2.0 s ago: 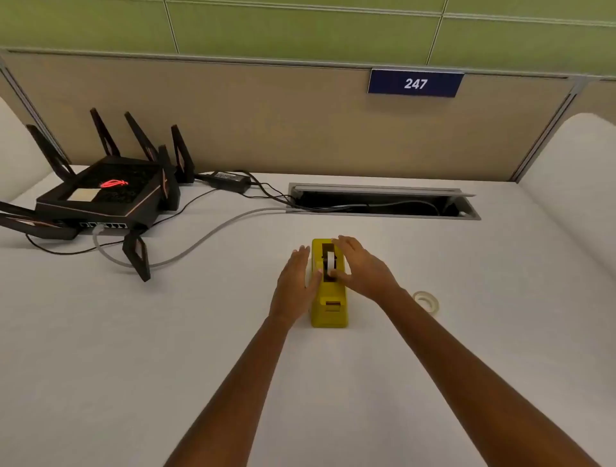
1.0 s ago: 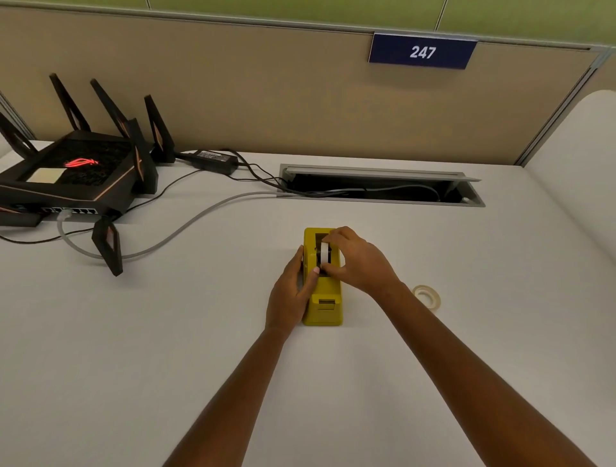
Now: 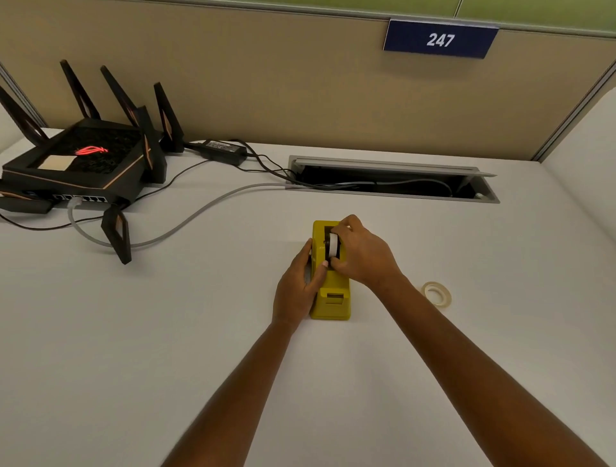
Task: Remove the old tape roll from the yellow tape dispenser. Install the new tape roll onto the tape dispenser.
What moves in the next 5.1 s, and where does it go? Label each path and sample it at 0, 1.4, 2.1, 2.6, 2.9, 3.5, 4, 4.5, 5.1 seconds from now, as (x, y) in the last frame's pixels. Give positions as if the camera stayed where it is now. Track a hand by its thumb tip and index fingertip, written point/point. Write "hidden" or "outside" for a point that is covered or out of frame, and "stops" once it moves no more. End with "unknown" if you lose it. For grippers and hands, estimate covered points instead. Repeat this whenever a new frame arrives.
small white tape roll: (333, 245) (330, 240) (331, 252) (331, 253) (328, 251) (293, 252) (278, 266) (273, 274) (274, 277)
black tape spindle: (329, 246) (340, 242) (341, 252) (341, 256) (340, 257) (336, 266) (332, 267) (341, 262) (348, 265)
left hand: (321, 261)/(311, 237) (322, 260)/(310, 238) (331, 265)/(317, 235) (330, 261)/(323, 239) (328, 259)/(322, 239) (300, 254)/(290, 242) (288, 273)/(272, 250) (282, 279)/(267, 256) (295, 246)/(276, 231)
right hand: (324, 258)/(333, 227) (324, 247)/(329, 221) (326, 259)/(329, 232) (329, 263)/(331, 234) (331, 261)/(335, 236) (327, 269)/(336, 245) (324, 270)/(334, 248) (332, 266)/(340, 243) (341, 267)/(346, 249)

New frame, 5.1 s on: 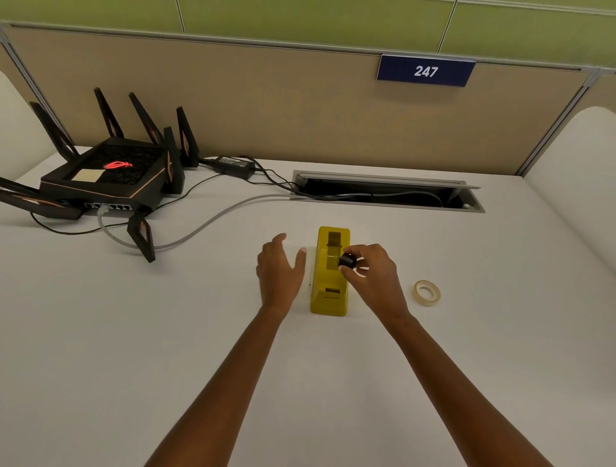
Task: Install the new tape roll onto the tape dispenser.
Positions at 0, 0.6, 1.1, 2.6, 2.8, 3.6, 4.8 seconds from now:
black tape spindle: (347, 261) (360, 257) (367, 269) (367, 262) stops
beige tape roll: (426, 293) (426, 293) (422, 294) (376, 265) (370, 263) stops
left hand: (301, 246)/(283, 234) (354, 248)/(361, 253) (369, 262)/(369, 258) (366, 257)/(362, 250) (364, 257)/(359, 251) (365, 263)/(358, 253) (362, 262)/(362, 250)
right hand: (341, 264)/(345, 248) (357, 260)/(362, 251) (427, 292)/(416, 278) (384, 271)/(376, 265) (376, 273)/(370, 263) (372, 268)/(367, 264) (368, 274)/(372, 252)

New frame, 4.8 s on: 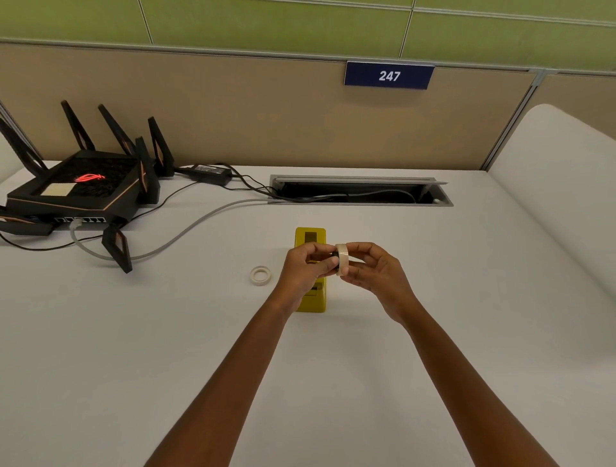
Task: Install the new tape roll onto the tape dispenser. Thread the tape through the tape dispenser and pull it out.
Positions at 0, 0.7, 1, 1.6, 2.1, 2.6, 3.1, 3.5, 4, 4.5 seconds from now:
black tape spindle: (337, 258) (325, 246) (315, 239) (313, 225) (312, 240) (312, 243) (314, 245) (314, 251) stops
beige tape roll: (343, 259) (327, 245) (315, 238) (308, 228) (306, 242) (306, 245) (309, 246) (308, 251) stops
left hand: (335, 258)/(335, 247) (319, 245)/(320, 236) (310, 238)/(311, 230) (300, 230)/(301, 223) (290, 243)/(295, 233) (299, 246)/(298, 237) (304, 245)/(301, 236) (297, 247)/(296, 236) (287, 281)/(288, 266) (297, 282)/(290, 262)
right hand: (341, 269)/(344, 248) (323, 256)/(327, 228) (321, 238)/(319, 225) (309, 230)/(313, 217) (313, 245)/(315, 231) (314, 249)/(315, 237) (314, 246)/(315, 237) (318, 251)/(316, 241) (315, 254)/(312, 240) (305, 262)/(311, 232)

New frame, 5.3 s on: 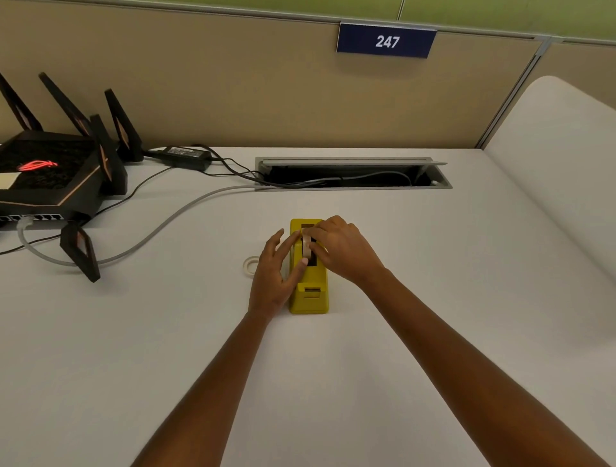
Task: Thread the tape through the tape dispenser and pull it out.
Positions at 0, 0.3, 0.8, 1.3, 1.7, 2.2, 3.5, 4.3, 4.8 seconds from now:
right hand: (309, 241)/(305, 228) (307, 247)/(305, 228) (308, 248)/(306, 231) (318, 267)/(314, 241) (315, 261)/(309, 237) (314, 256)/(309, 235) (309, 246)/(307, 232) stops

